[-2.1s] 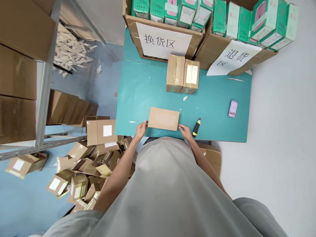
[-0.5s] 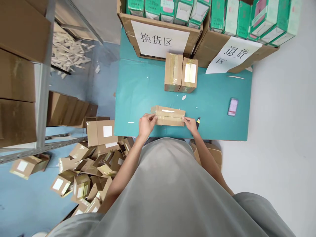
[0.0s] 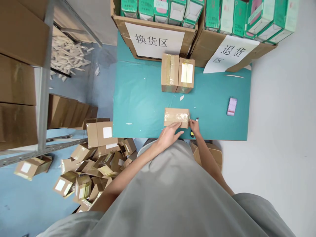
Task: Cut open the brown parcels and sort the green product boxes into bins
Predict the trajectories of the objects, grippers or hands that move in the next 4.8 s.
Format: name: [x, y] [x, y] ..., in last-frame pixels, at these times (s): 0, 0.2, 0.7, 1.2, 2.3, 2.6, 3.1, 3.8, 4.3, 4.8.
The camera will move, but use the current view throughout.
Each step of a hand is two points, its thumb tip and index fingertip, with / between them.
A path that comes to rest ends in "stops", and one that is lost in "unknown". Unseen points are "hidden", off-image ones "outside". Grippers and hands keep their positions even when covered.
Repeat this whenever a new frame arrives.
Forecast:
small brown taped parcel: [177, 118] [180, 118] [172, 118] [161, 118] [140, 119] [150, 116] [162, 116] [163, 114] [163, 120] [162, 121]
left hand: [182, 131]/[183, 122] [184, 133]/[187, 124] [168, 128]/[168, 120] [148, 118]/[148, 121] unknown

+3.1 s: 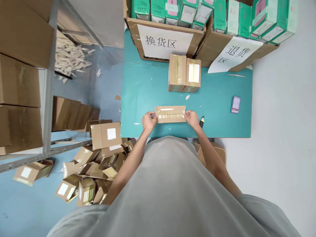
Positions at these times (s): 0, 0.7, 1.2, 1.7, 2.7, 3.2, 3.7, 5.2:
black and yellow utility knife: [201, 123] [201, 123] [201, 123] [201, 123] [201, 123] [202, 122] [196, 110] [167, 116]
brown parcel with yellow tape: [177, 72] [177, 72] [177, 72] [176, 70] [187, 69] [189, 68] stops
brown parcel with white top label: [193, 74] [193, 74] [193, 74] [193, 71] [204, 69] stops
left hand: [157, 116]/[156, 114] [157, 121]/[156, 121] [156, 118]/[154, 113] [170, 86]/[165, 82] [179, 84]/[172, 79] [160, 117]/[147, 107] [164, 122]/[160, 113] [162, 121]/[161, 113]
right hand: [184, 114]/[184, 115] [185, 120]/[186, 122] [184, 119]/[185, 121] [192, 85]/[196, 87] [200, 82]/[202, 85] [197, 125]/[202, 123] [195, 110]/[195, 110] [164, 117]/[165, 116]

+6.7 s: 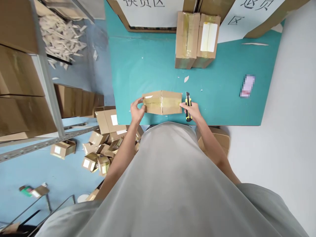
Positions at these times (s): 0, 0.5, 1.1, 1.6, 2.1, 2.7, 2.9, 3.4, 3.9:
small brown taped parcel: [162, 103] [178, 105] [179, 106] [179, 105] [179, 106] stops
black and yellow utility knife: [188, 107] [199, 106] [181, 111] [172, 116] [169, 116] [169, 121] [169, 121] [169, 123] [197, 109]
right hand: [179, 103]/[181, 105] [191, 103]/[193, 106] [178, 111]/[180, 107] [169, 117]/[173, 110] [167, 117]/[172, 111] [167, 123]/[171, 119] [167, 123]/[171, 120] [172, 127]/[171, 121] [193, 109]/[194, 106]

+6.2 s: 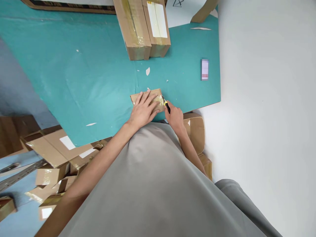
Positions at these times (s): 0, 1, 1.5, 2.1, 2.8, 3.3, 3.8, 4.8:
small brown taped parcel: [148, 102] [148, 103] [148, 103] [133, 108] [143, 107] [143, 106] [143, 105] [137, 108]
black and yellow utility knife: [167, 106] [165, 106] [166, 114] [159, 106] [165, 102] [138, 111] [143, 107] [170, 102]
left hand: [159, 111]/[163, 102] [160, 110]/[163, 102] [160, 109]/[162, 101] [129, 119]/[128, 110] [131, 115]/[125, 106] [130, 115]/[127, 105] [130, 114]/[126, 105] [120, 114]/[114, 107]
right hand: [166, 107]/[166, 101] [166, 109]/[166, 106] [166, 116]/[166, 116] [154, 98]/[155, 104] [161, 101]/[161, 101] [137, 111]/[136, 109] [134, 109]/[135, 109] [163, 98]/[166, 102]

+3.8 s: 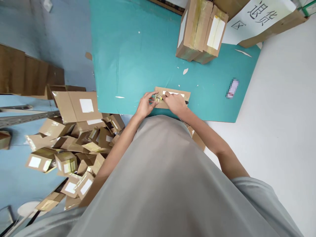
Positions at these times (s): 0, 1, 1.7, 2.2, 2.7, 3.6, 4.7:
small brown taped parcel: [172, 98] [165, 98] [173, 97] [175, 97] stops
black and yellow utility knife: [173, 100] [195, 105] [193, 104] [193, 97] [171, 104] [166, 112] [169, 104]
left hand: [158, 102]/[158, 92] [151, 98]/[147, 90] [154, 98]/[153, 90] [162, 87]/[161, 85] [169, 90]/[166, 88] stops
right hand: [166, 99]/[164, 99] [190, 99]/[191, 103] [186, 98]/[186, 102] [188, 97]/[189, 98] [169, 104]/[168, 99] [166, 114]/[166, 112] [168, 105]/[166, 102]

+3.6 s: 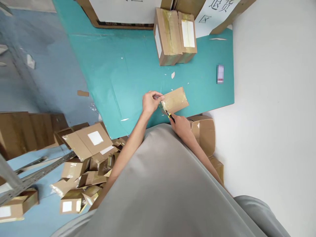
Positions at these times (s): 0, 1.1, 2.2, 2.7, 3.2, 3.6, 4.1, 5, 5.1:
small brown taped parcel: [174, 101] [174, 100] [173, 101] [172, 101] [175, 99] [173, 99] [174, 99] [166, 104] [165, 104]
black and yellow utility knife: [170, 117] [174, 109] [190, 98] [190, 98] [195, 100] [191, 101] [191, 103] [192, 97] [192, 98]
left hand: [164, 97]/[163, 96] [165, 96]/[160, 96] [164, 106]/[159, 95] [164, 104]/[158, 95] [182, 101]/[185, 96] [182, 102]/[185, 97] [184, 105]/[186, 98] [166, 108]/[165, 102] [164, 109]/[163, 103]
right hand: [171, 118]/[171, 117] [170, 110]/[167, 109] [185, 101]/[183, 95] [183, 100]/[183, 98] [190, 101]/[186, 95] [188, 102]/[185, 97] [188, 103]/[188, 103] [190, 99]/[191, 96] [189, 100]/[191, 96]

